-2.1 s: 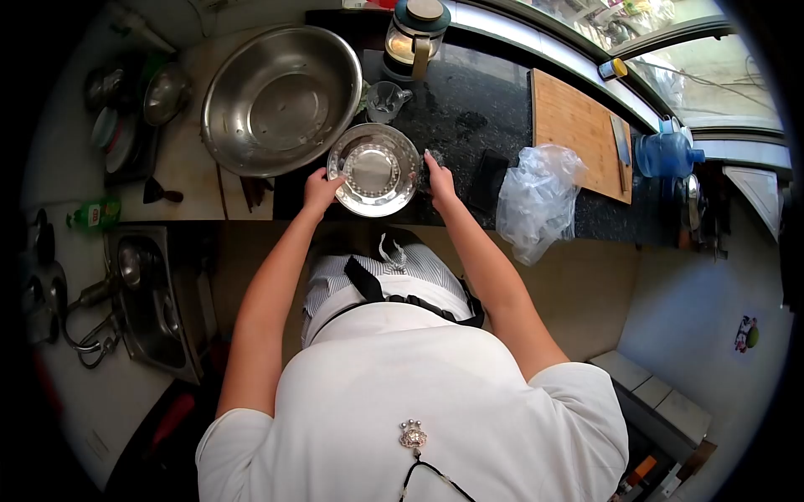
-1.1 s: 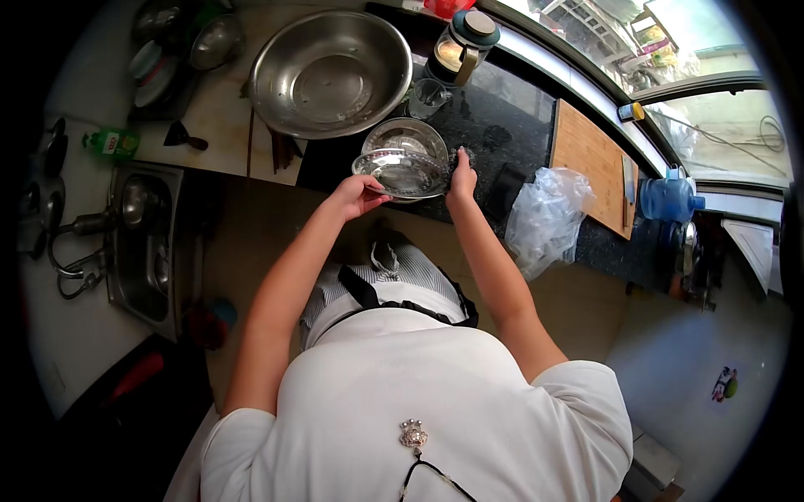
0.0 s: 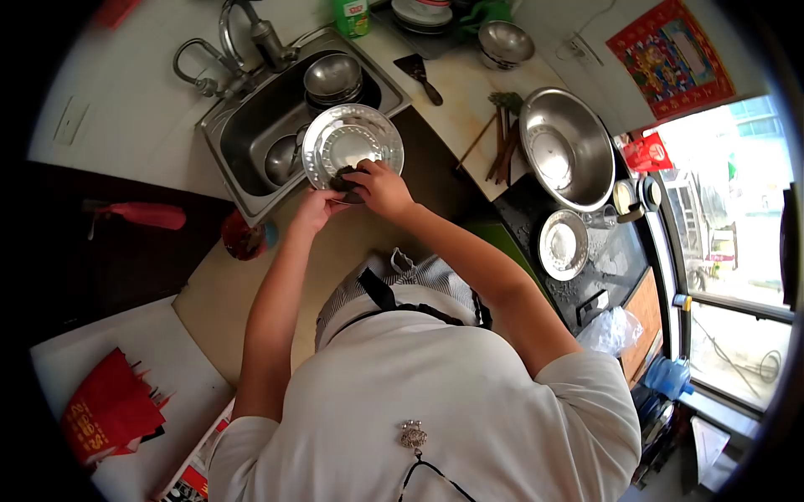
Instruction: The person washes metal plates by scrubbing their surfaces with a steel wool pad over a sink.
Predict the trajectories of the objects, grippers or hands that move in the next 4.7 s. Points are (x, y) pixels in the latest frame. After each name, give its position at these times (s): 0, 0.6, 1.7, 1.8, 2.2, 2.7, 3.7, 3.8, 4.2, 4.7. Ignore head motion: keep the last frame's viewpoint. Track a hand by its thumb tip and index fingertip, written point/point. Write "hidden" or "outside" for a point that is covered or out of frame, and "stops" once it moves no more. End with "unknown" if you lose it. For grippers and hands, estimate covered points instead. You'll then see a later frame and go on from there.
round steel plate: (353, 148) (283, 128) (280, 94) (286, 96) (275, 96) (269, 98) (270, 120) (269, 119) (272, 111) (260, 118)
steel wool pad: (347, 183) (285, 116) (266, 104) (260, 88) (254, 80) (254, 80) (254, 80) (254, 80) (241, 112) (232, 121)
faucet lever handle: (288, 55) (288, 55) (288, 55) (288, 55) (290, 42) stops
left hand: (353, 182)/(355, 170) (291, 162)/(290, 151) (291, 126)/(285, 119) (294, 125)/(287, 119) (288, 119)/(283, 115) (280, 120)/(275, 116) (285, 142)/(281, 139) (283, 140)/(279, 136) (285, 135)/(279, 131) (273, 143)/(269, 137)
right hand: (375, 171)/(364, 159) (303, 120)/(289, 114) (286, 114)/(270, 110) (276, 104)/(259, 99) (290, 46)/(280, 36) (289, 59)/(286, 51) (296, 34)/(284, 41) (294, 33)/(283, 42) (265, 135)/(256, 131) (263, 139)/(248, 139)

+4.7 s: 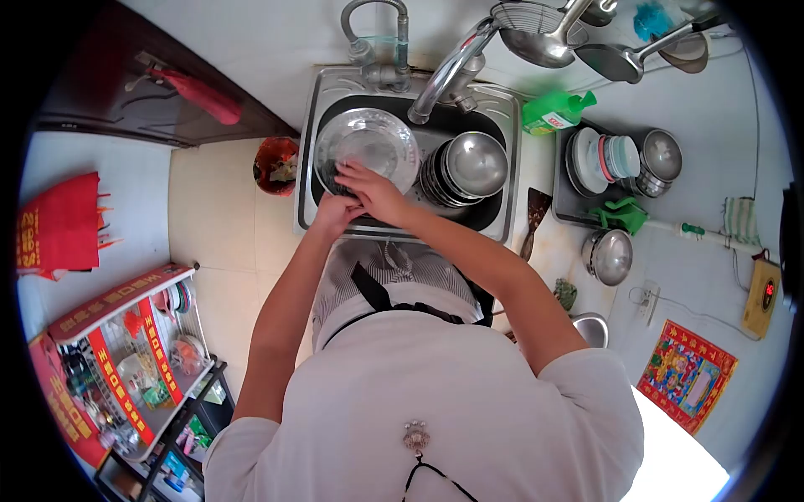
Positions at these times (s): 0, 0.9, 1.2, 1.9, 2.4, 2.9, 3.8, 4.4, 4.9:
round steel plate: (367, 154) (379, 145) (386, 152) (380, 131) (371, 139) (364, 152) (381, 170) (391, 147) (374, 151)
steel wool pad: (342, 179) (313, 140) (350, 137) (339, 171) (395, 152) (359, 202) (404, 137) (353, 157) (388, 141)
left hand: (359, 200)/(360, 182) (354, 182)/(358, 163) (359, 190)/(365, 166) (338, 140)/(356, 154) (348, 167)/(354, 165) (340, 166)/(347, 168) (372, 171)/(373, 169) (358, 181)/(365, 165) (351, 172)/(353, 154)
right hand: (354, 192)/(339, 179) (334, 156)/(328, 141) (358, 145)/(356, 126) (358, 191)/(349, 173) (405, 166)/(403, 150) (366, 208)/(361, 186) (408, 137)/(411, 129) (362, 169)/(357, 155) (389, 141)/(390, 124)

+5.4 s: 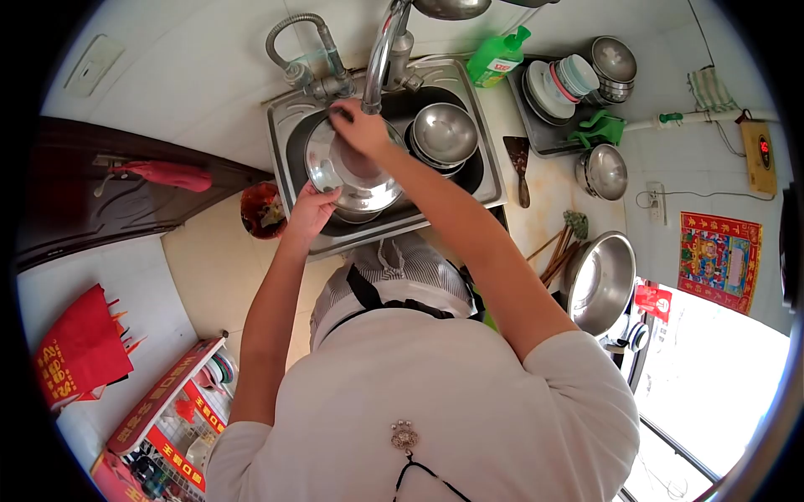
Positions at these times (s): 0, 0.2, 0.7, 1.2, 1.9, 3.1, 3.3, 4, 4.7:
round steel plate: (353, 163) (339, 153) (345, 156) (339, 137) (348, 147) (353, 166) (347, 161) (330, 150) (346, 163)
steel wool pad: (340, 115) (374, 121) (378, 121) (352, 160) (317, 186) (330, 132) (372, 126) (344, 162) (403, 165)
left hand: (334, 190)/(330, 173) (321, 185)/(315, 168) (318, 179)/(320, 169) (301, 160)/(315, 153) (297, 167)/(319, 160) (336, 182)/(325, 162) (326, 182)/(317, 162) (306, 177)/(301, 164) (307, 187)/(308, 181)
right hand: (334, 126)/(333, 116) (366, 127)/(370, 116) (371, 127)/(371, 115) (361, 180)/(353, 165) (331, 205)/(321, 191) (339, 141)/(337, 131) (366, 129)/(367, 118) (355, 178)/(354, 157) (414, 151)/(405, 151)

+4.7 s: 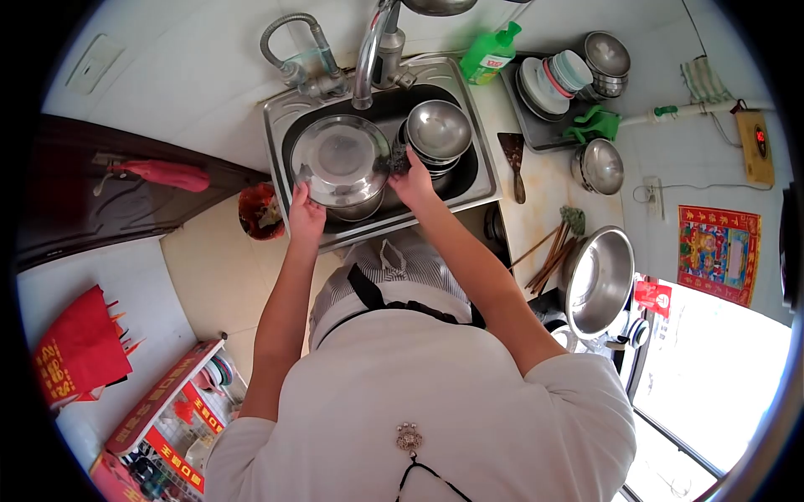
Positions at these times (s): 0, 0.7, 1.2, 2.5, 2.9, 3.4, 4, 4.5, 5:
round steel plate: (340, 159) (351, 149) (333, 159) (341, 162) (335, 165) (346, 189) (355, 173) stops
steel wool pad: (397, 161) (382, 174) hidden (350, 153) (334, 196) (396, 194) (369, 198) (392, 194) (500, 261)
left hand: (302, 184)/(302, 178) (323, 185)/(326, 182) (303, 157)/(335, 151) (309, 169)/(321, 164) (298, 171)/(320, 171) (332, 202)/(328, 193) (341, 190)/(345, 181) (352, 181)/(360, 177) (501, 248)/(498, 232)
right hand: (407, 147)/(398, 148) (367, 168)/(369, 169) (369, 192)/(366, 188) (349, 160)/(346, 144) (343, 208)/(331, 194) (396, 179)/(397, 175) (361, 188)/(364, 188) (390, 186)/(397, 178) (509, 258)/(509, 241)

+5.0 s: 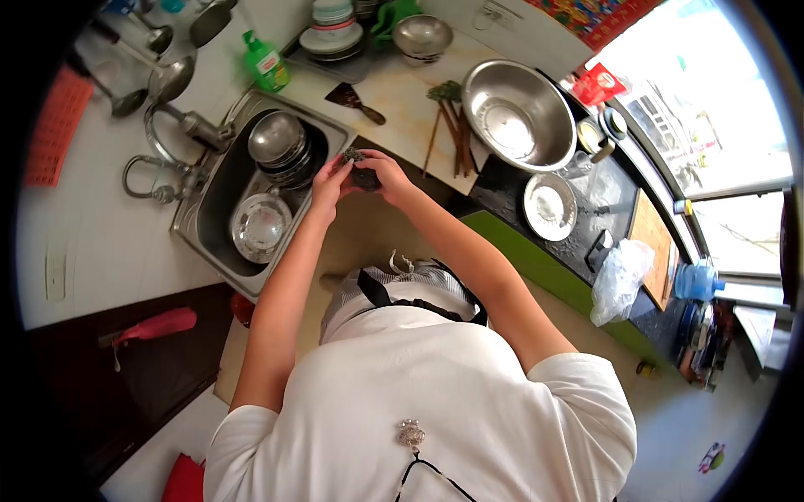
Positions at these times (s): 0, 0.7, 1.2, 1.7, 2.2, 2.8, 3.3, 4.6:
steel wool pad: (362, 172) (528, 198) (571, 231) (576, 226) (572, 225) (585, 223) stops
left hand: (350, 162)/(346, 156) (504, 190)/(504, 183) (533, 202)/(529, 190) (525, 197)/(517, 183) (527, 202)/(522, 202) (528, 199)/(523, 185) (522, 187)/(523, 186) (552, 201)/(554, 193)
right hand: (361, 162)/(356, 153) (514, 195)/(513, 196) (563, 229)/(567, 237) (568, 227)/(567, 232) (561, 220)/(560, 223) (573, 222)/(579, 230) stops

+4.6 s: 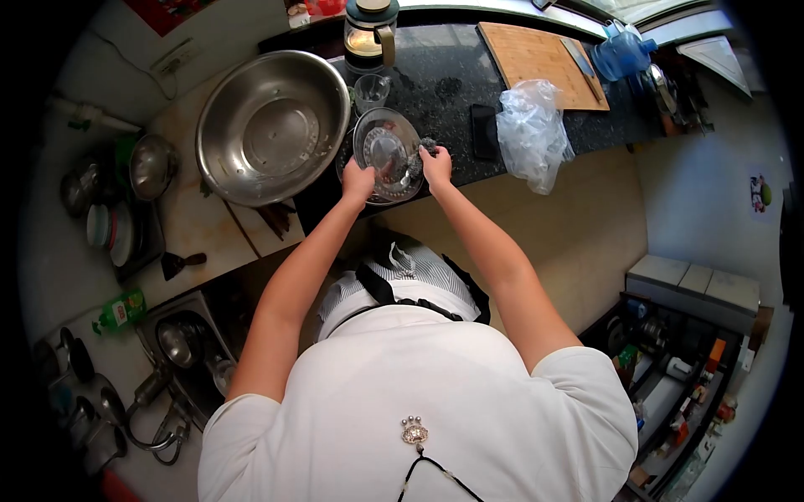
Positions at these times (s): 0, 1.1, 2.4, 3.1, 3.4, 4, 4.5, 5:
round steel plate: (387, 153) (240, 187) (197, 419) (199, 421) (196, 422) (198, 427) (195, 439) (196, 440)
steel wool pad: (426, 148) (270, 135) (214, 417) (191, 419) stops
faucet lever handle: (159, 372) (159, 372) (159, 372) (156, 387) (159, 379) (152, 396) (160, 389) (161, 390)
left hand: (371, 166)/(367, 153) (255, 207)/(249, 197) (226, 410)/(219, 409) (226, 410)/(222, 410) (222, 410)/(219, 410) (221, 413)/(220, 414) (217, 424)/(214, 424) (218, 426)/(216, 425)
right hand: (420, 148)/(431, 150) (273, 139)/(273, 130) (219, 404)/(214, 422) (161, 404)/(154, 409) (163, 381)/(156, 386) (175, 404)/(172, 413) (166, 378)/(168, 384) (165, 381)/(167, 387)

